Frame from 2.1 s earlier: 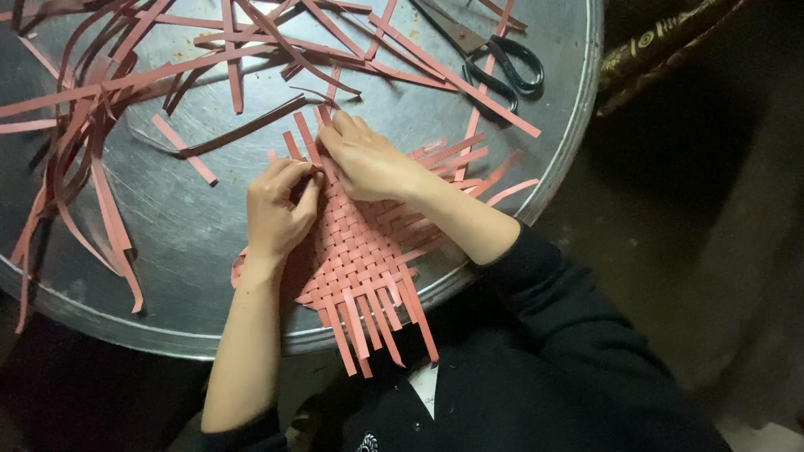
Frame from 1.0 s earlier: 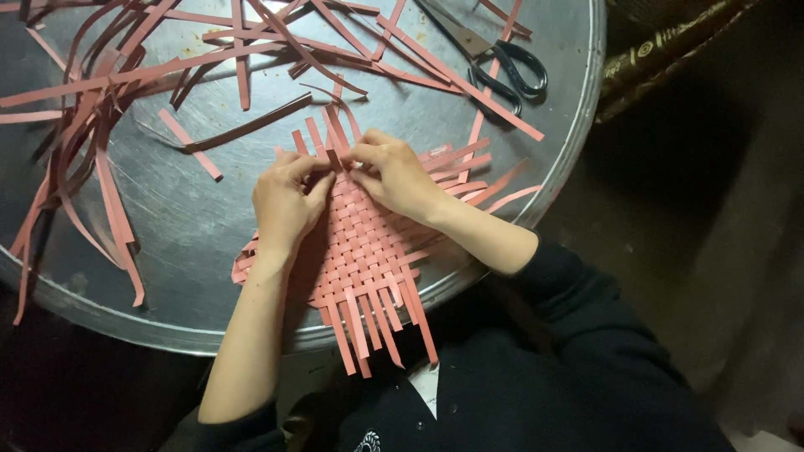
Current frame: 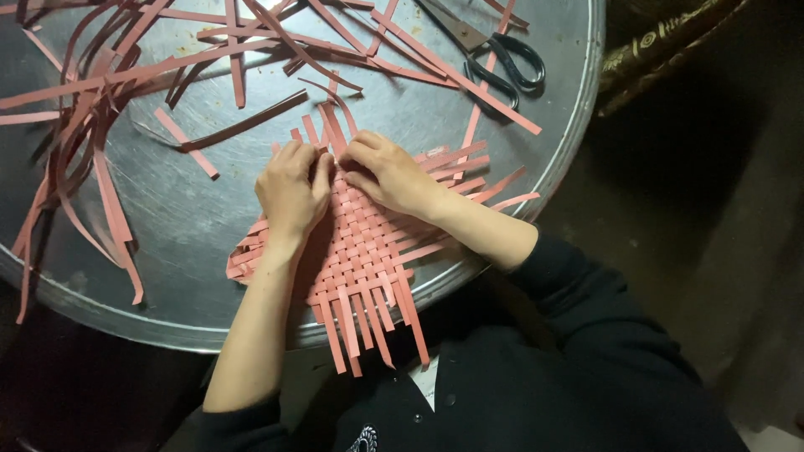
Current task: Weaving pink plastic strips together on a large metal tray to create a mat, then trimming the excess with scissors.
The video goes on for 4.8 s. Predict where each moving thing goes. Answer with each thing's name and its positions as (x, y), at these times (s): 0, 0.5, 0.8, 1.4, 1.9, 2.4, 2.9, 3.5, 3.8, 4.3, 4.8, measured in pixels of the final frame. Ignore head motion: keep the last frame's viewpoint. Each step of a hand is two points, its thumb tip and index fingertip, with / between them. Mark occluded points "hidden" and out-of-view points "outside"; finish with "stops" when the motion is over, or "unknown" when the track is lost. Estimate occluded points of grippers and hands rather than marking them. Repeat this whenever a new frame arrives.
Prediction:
pink woven strip mat: (345, 239) (344, 234) (333, 235) (323, 238) (321, 239) (323, 238) (323, 243) (362, 240) stops
left hand: (332, 156)/(322, 165) (303, 146)/(305, 145) (240, 164)/(252, 164) (232, 237)/(247, 226) (236, 246)/(249, 237) (225, 264)/(232, 254) (227, 273)/(233, 257) (263, 248)/(269, 239) (269, 244)/(274, 238) (277, 254)/(274, 234) (270, 256)/(271, 245)
right hand: (346, 177)/(341, 165) (355, 164)/(348, 151) (351, 175)/(340, 163) (349, 177)/(338, 163) (348, 176)/(337, 163) (348, 179)/(337, 163) (352, 192)/(334, 164) (286, 225)/(289, 227) (287, 229)/(291, 228) (285, 232)/(283, 228) (298, 233)/(280, 232)

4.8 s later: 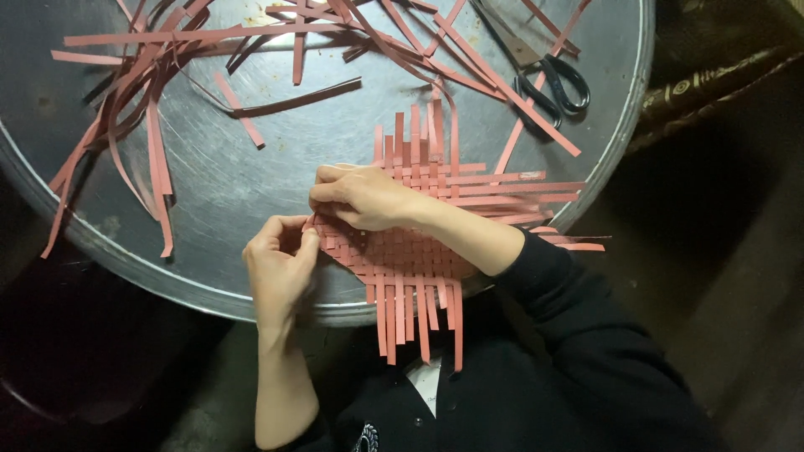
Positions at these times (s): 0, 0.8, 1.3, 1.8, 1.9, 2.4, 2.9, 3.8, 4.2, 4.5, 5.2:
left hand: (310, 231)/(312, 220) (311, 227)/(309, 217) (319, 231)/(320, 225) (318, 231)/(323, 223) (318, 233)/(324, 224) (318, 233)/(321, 226) (317, 230)/(320, 225) (322, 223)/(326, 213) (317, 217)/(330, 211) (317, 215)/(334, 212) (325, 233)/(333, 216)

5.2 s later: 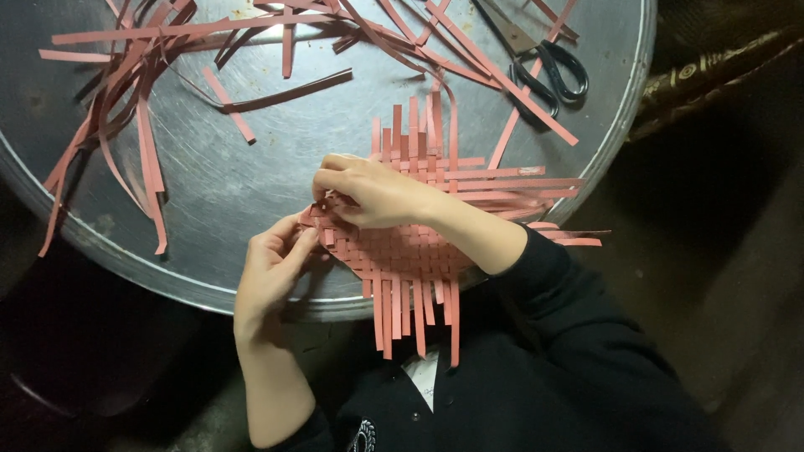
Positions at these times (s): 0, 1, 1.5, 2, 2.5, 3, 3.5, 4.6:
pink woven strip mat: (393, 222) (414, 223) (381, 243) (390, 222) (452, 210) (385, 183) (380, 182) (375, 184)
left hand: (314, 228)/(322, 211) (373, 274)/(342, 250) (360, 377)/(362, 368) (353, 357)/(365, 345) (374, 312)/(347, 306) (371, 235)/(350, 227) (303, 221)/(313, 214) (315, 233)/(316, 207)
right hand: (342, 212)/(320, 196) (401, 203)/(373, 196) (434, 317)/(420, 302) (442, 321)/(424, 296) (343, 386)/(366, 308) (374, 212)/(347, 188) (365, 228)/(335, 196) (360, 232)/(341, 199)

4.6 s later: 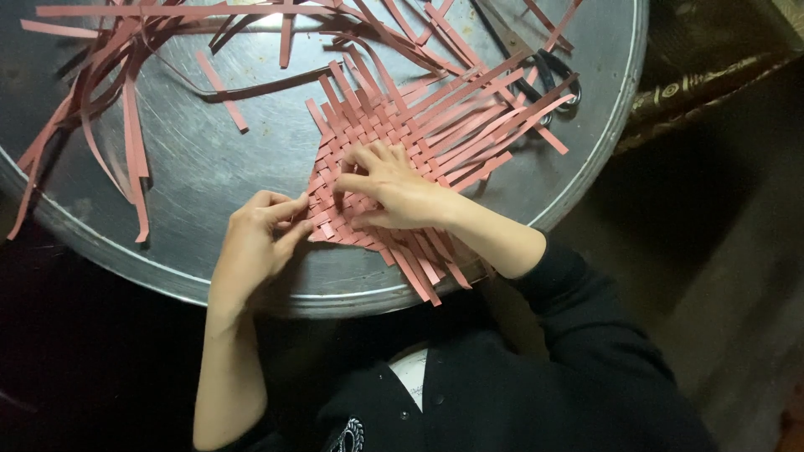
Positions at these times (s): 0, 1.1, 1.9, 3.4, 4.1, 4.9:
left hand: (311, 226)/(313, 200) (306, 221)/(296, 192) (308, 218)/(299, 189) (322, 222)/(285, 186) (312, 223)/(287, 188) (294, 210)/(289, 189)
right hand: (356, 228)/(339, 193) (347, 203)/(311, 200) (310, 177)/(313, 181) (315, 203)/(298, 214) (326, 203)/(302, 209) (336, 196)/(297, 189)

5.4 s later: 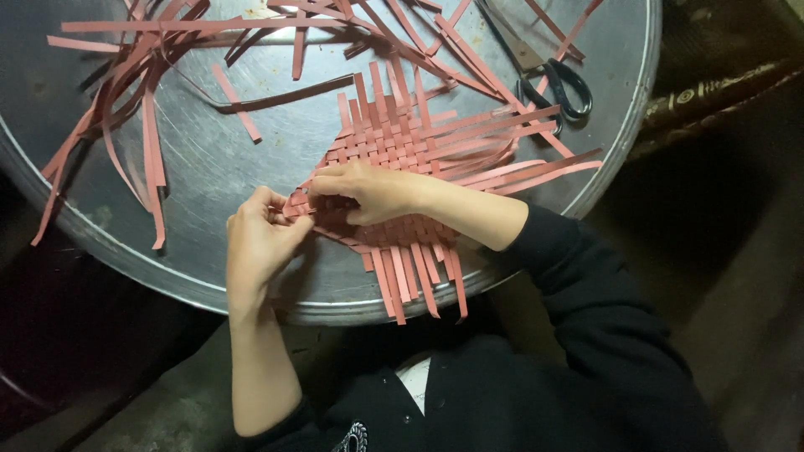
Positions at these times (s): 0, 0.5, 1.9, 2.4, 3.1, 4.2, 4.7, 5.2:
pink woven strip mat: (383, 187) (383, 188) (387, 183) (389, 181) (394, 175) stops
left hand: (302, 223)/(293, 215) (304, 218)/(296, 212) (326, 215)/(297, 199) (331, 218)/(307, 195) (337, 217)/(302, 191) (341, 216)/(311, 204) (339, 217)/(310, 208) (329, 222)/(313, 205)
right hand: (349, 209)/(310, 202) (348, 211)/(308, 202) (316, 190)/(312, 188) (318, 194)/(314, 189) (340, 192)/(319, 198) (340, 202)/(331, 206) (332, 206)/(324, 210) (333, 205)/(331, 205)

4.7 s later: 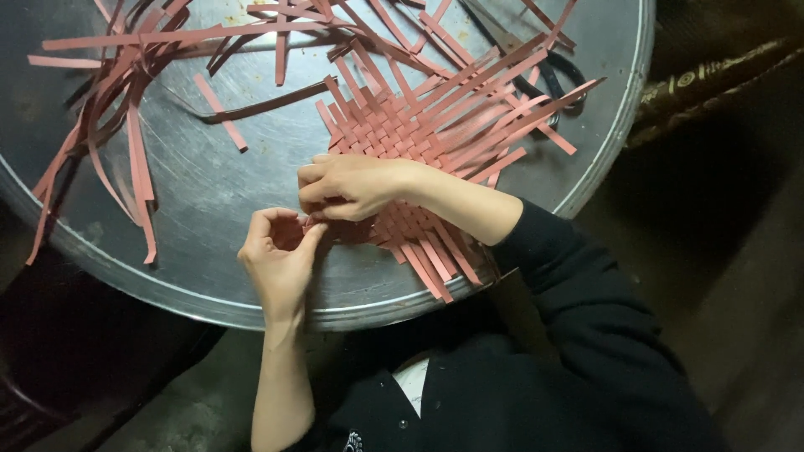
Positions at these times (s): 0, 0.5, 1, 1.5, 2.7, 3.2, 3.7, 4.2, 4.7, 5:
pink woven strip mat: (383, 175) (386, 174) (391, 174) (395, 177) (406, 179) (407, 182) (406, 183) (409, 181) (403, 183) (409, 192)
left hand: (326, 223)/(296, 216) (318, 228)/(301, 212) (318, 225)/(301, 207) (325, 225)/(312, 211) (339, 224)/(326, 204) (338, 225)/(333, 203) (338, 215)/(334, 219) (331, 221)/(340, 206) (353, 229)/(335, 173) (346, 241)/(356, 147)
right hand: (319, 213)/(311, 217) (319, 212)/(318, 212) (320, 212)/(327, 214) (327, 208)/(301, 197) (371, 250)/(350, 226) (372, 250)/(351, 230) (370, 252)/(353, 231) (373, 253)/(365, 231) (392, 161)/(385, 142) (393, 166)/(400, 112)

